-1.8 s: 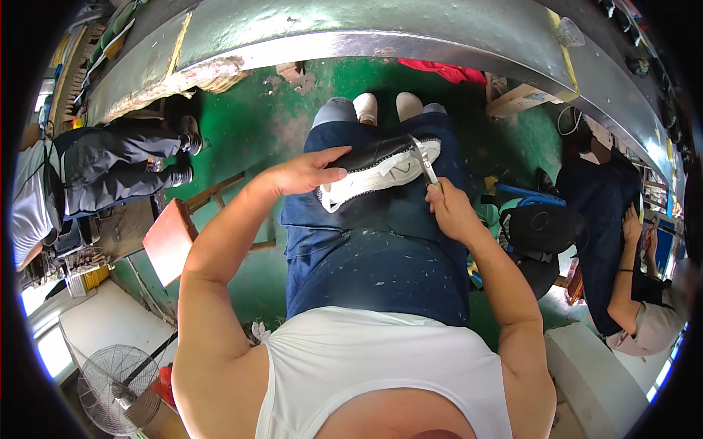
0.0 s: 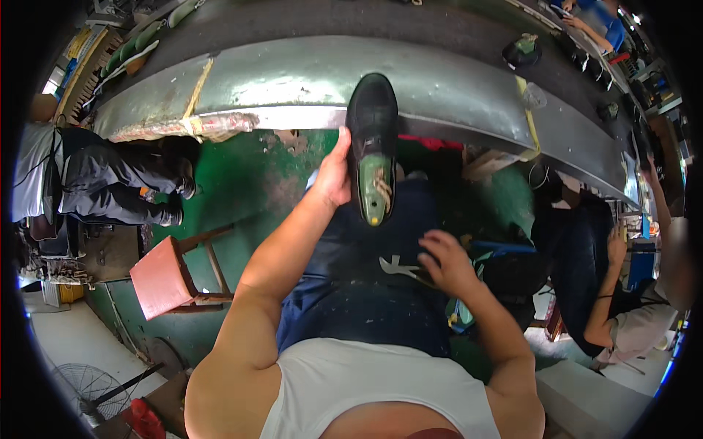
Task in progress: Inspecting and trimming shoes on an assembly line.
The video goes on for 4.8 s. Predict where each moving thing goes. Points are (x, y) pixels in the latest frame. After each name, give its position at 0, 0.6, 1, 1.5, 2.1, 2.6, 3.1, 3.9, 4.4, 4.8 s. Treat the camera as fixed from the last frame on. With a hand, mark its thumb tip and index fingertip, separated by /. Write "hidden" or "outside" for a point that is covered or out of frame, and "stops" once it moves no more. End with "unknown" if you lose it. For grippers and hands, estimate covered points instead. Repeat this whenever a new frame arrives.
black leather shoe on green last: (372, 145) (385, 160) (373, 171) (356, 233) (373, 222) (377, 231) (373, 224) (534, 29) (531, 41) (531, 41)
left hand: (341, 130)/(377, 136) (357, 130)/(391, 142) (376, 140)/(394, 144) (371, 197)/(369, 194) (357, 192)/(381, 198) (359, 197)/(383, 203) (355, 200)/(373, 200) (334, 90)/(322, 79) (338, 90)/(325, 82) (543, 216)/(542, 198)
right hand: (422, 259)/(423, 241) (408, 203)/(414, 213) (405, 219)/(414, 209) (414, 247)/(408, 234) (388, 265)/(388, 244) (388, 262)/(388, 249) (393, 262)/(398, 214) (509, 58)/(525, 57) (492, 76)/(503, 74) (491, 88)/(504, 89)

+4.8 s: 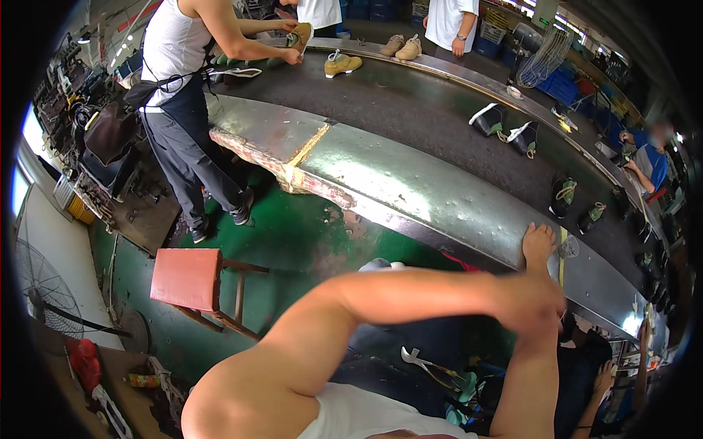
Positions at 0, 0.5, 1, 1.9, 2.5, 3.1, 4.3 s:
left hand: (545, 327)/(548, 315) outside/(552, 431) (554, 427)/(555, 404) (530, 426)/(537, 410) (550, 417)/(547, 403) (417, 181)/(409, 163) unknown

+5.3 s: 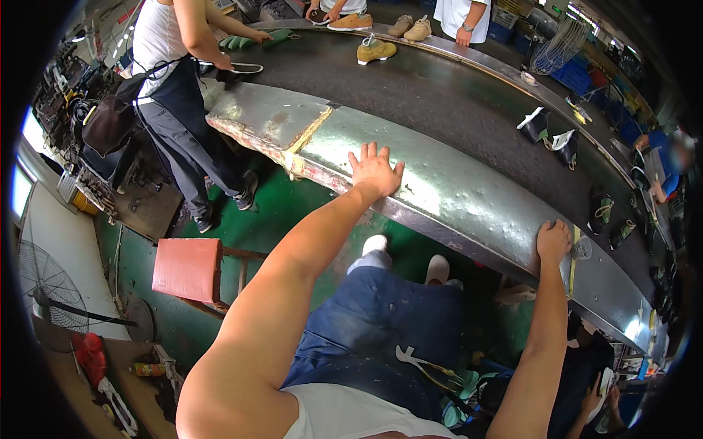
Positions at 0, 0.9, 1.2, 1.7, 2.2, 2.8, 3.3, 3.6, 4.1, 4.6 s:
left hand: (401, 164)/(384, 149) (399, 162)/(383, 148) (399, 162)/(383, 148) (397, 163)/(381, 148) (395, 162)/(380, 148) (391, 153)/(382, 145) outside outside outside outside/(383, 432)

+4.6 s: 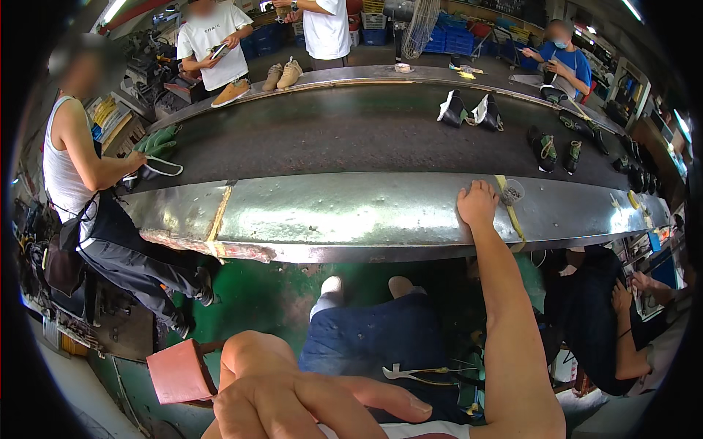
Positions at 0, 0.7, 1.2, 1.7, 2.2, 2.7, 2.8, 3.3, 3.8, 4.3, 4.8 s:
left hand: outside outside (309, 385)/(368, 392) (339, 213)/(333, 196) (294, 206)/(277, 199) stops

